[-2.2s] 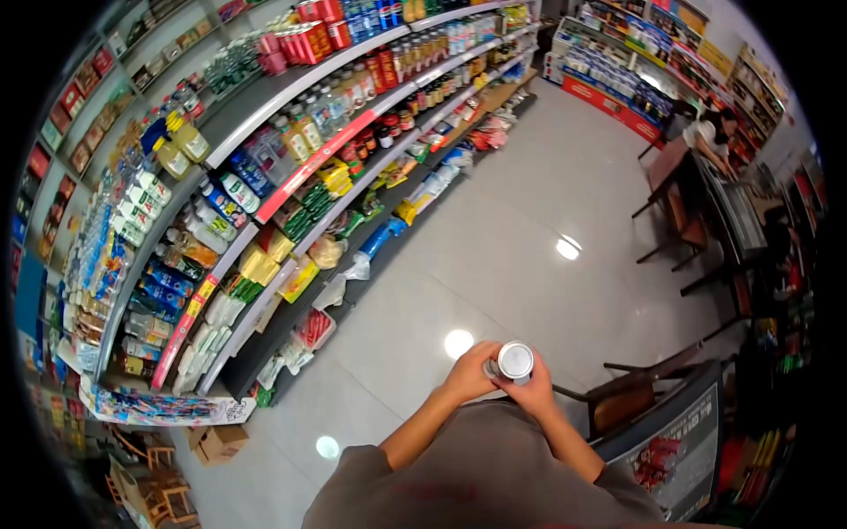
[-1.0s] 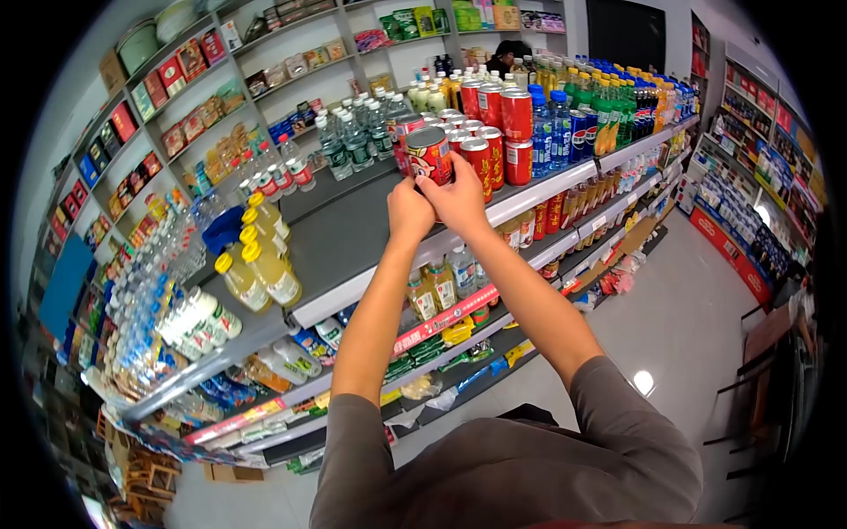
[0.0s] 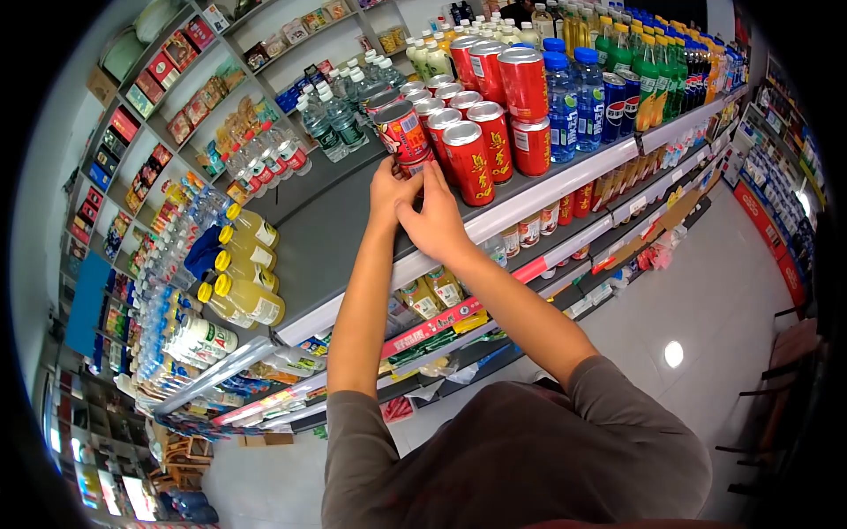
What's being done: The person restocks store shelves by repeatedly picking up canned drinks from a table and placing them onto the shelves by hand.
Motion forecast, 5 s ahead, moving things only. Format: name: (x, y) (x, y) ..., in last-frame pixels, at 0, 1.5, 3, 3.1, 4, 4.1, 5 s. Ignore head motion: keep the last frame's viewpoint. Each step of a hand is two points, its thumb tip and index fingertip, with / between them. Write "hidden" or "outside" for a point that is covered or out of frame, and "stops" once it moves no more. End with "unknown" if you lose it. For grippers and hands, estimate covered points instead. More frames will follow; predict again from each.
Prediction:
stack of two red milk cans: (404, 136) (392, 115) stops
left hand: (424, 170)/(406, 160) (529, 431)/(547, 414) unknown
right hand: (401, 201)/(431, 162) (541, 406)/(547, 389) outside outside outside outside outside

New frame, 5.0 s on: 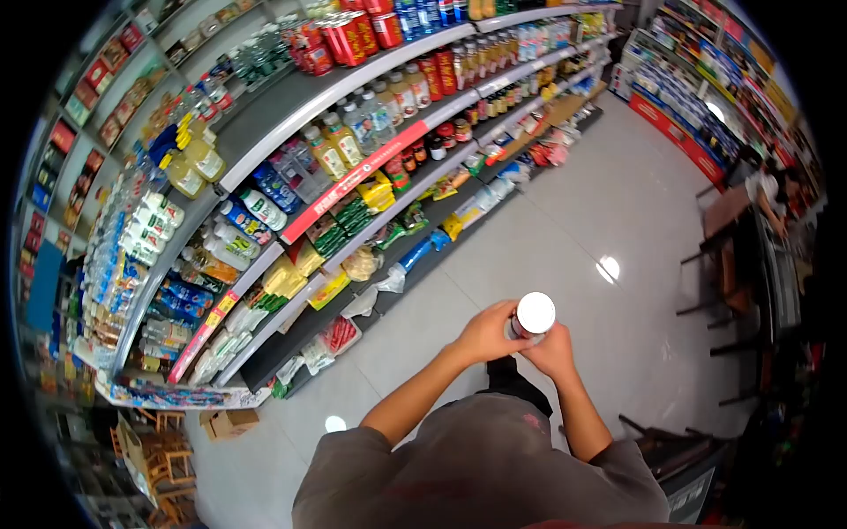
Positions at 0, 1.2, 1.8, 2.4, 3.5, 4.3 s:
stack of two red milk cans: (532, 317) (311, 39) (317, 38) stops
left hand: (529, 345)/(525, 306) (327, 49)/(316, 51) (331, 53)/(316, 58) (328, 52)/(302, 57) (285, 42)/(298, 34) (285, 36)/(299, 24)
right hand: (518, 341)/(529, 315) (329, 77)/(331, 55) stops

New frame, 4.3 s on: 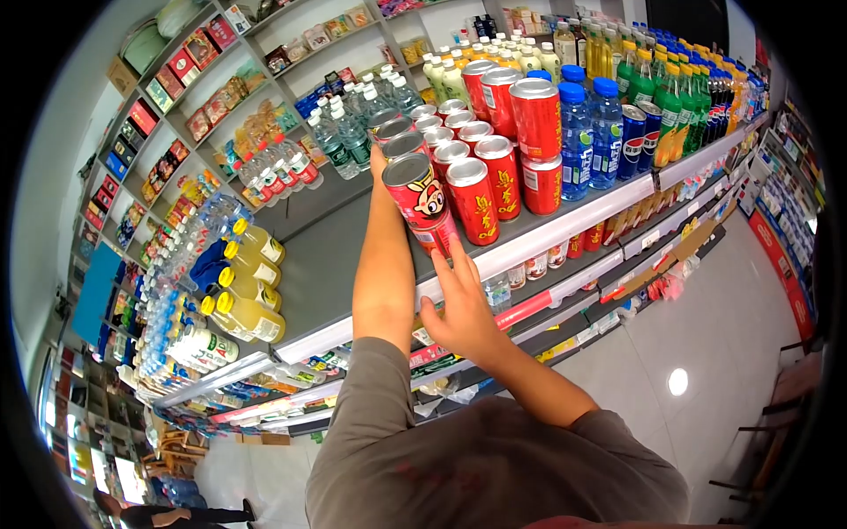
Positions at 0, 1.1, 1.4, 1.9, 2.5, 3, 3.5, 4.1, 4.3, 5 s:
left hand: (380, 130)/(403, 114) (380, 189)/(401, 181) (385, 192)/(405, 181) (392, 195)/(410, 181) (366, 157)/(383, 146) (372, 153)/(381, 146) (364, 126)/(386, 121) (362, 129)/(380, 128) (353, 141)/(365, 140) (511, 522)/(523, 498)
right hand: (430, 299)/(439, 251) (453, 284)/(456, 243) (467, 274)/(464, 246) (407, 139)/(408, 135) (413, 111)/(410, 114) (408, 114)/(400, 120) (398, 110)/(396, 110) (399, 106)/(395, 107) (390, 62)/(381, 57) outside

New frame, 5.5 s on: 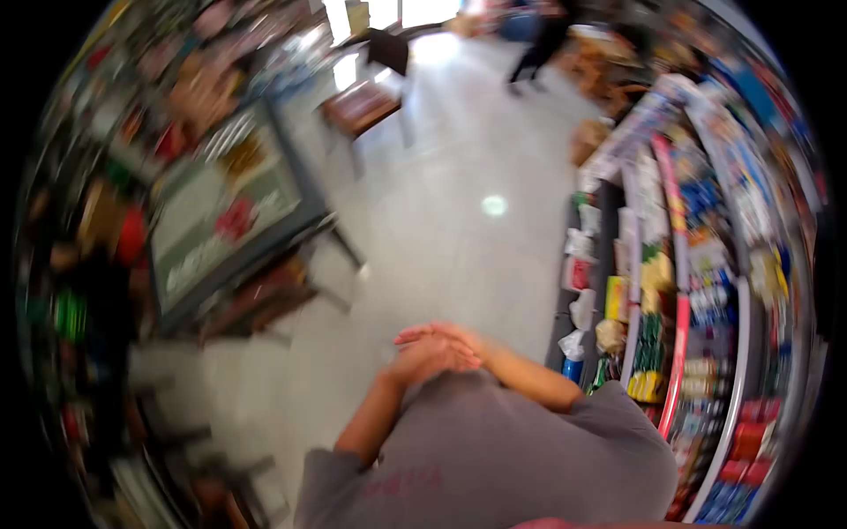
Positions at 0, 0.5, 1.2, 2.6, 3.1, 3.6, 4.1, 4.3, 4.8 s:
stack of two red milk cans: hidden (214, 199) (212, 187) (635, 277) (764, 339) (785, 351) (781, 369) (786, 372) (784, 383)
left hand: (441, 345)/(469, 357) (295, 273)/(300, 271) (225, 209)/(237, 206) (548, 304)/(567, 259) (720, 354)/(729, 342) (784, 359)/(774, 368) (788, 374)/(769, 373) (787, 380)/(773, 383) (787, 387)/(776, 392)
right hand: (437, 319)/(410, 329) (307, 244)/(300, 255) (226, 203)/(233, 211) (547, 291)/(586, 287) (734, 351)/(736, 361) (789, 358)/(780, 355) (784, 373)/(775, 369) (775, 367)/(771, 370) (777, 367)/(770, 389)

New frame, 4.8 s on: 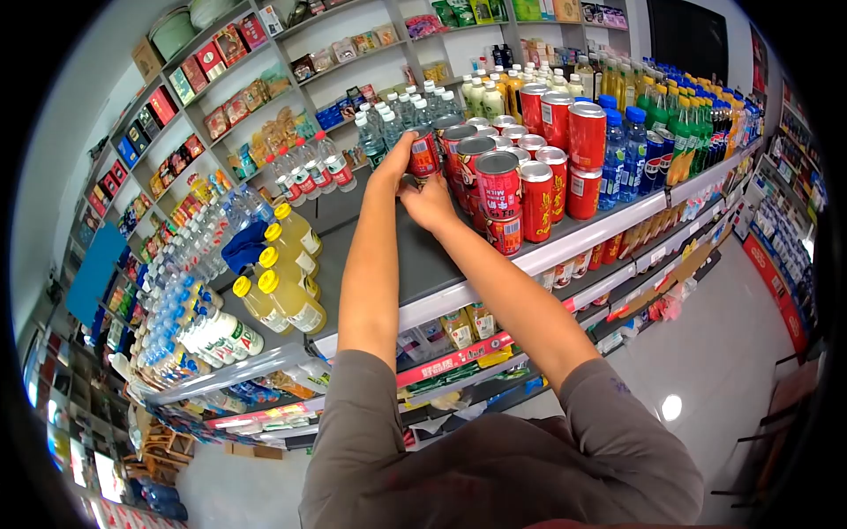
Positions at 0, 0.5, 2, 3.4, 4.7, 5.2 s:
stack of two red milk cans: (422, 156) (424, 154) hidden hidden hidden (413, 139)
stack of two red milk cans: hidden hidden hidden hidden outside (607, 464)
left hand: (416, 135)/(426, 151) (412, 127)/(413, 143) outside unknown
right hand: (399, 187)/(429, 171) (401, 187)/(434, 171) outside unknown

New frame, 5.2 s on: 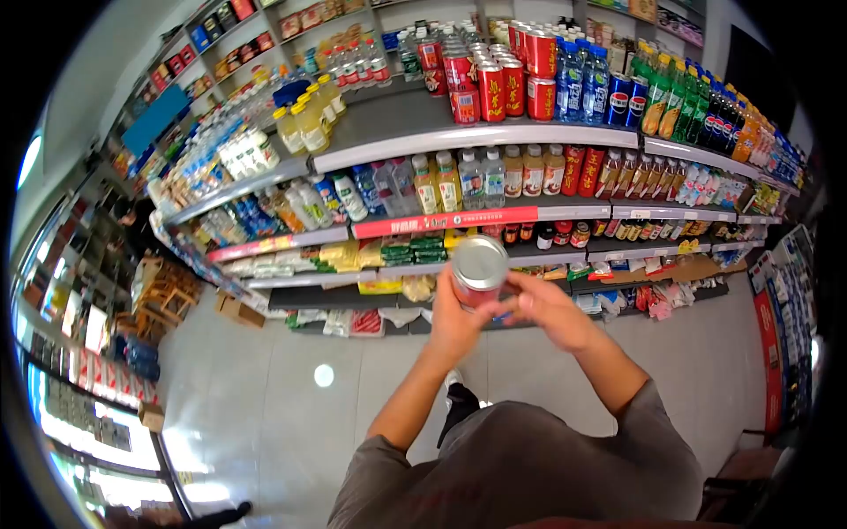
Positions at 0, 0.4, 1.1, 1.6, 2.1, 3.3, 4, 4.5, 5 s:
stack of two red milk cans: (478, 272) (398, 74) (425, 67) (431, 64) (432, 65) hidden hidden hidden hidden
left hand: (501, 304)/(462, 260) (415, 87)/(393, 80) (435, 79)/(425, 69) (441, 81)/(431, 71) (434, 73)/(416, 67) (395, 493)/(387, 486) outside outside outside
right hand: (519, 297)/(496, 276) (395, 104)/(399, 97) (418, 85)/(428, 84) (423, 80)/(439, 81) (409, 96)/(428, 88) (389, 481)/(393, 486) outside outside outside

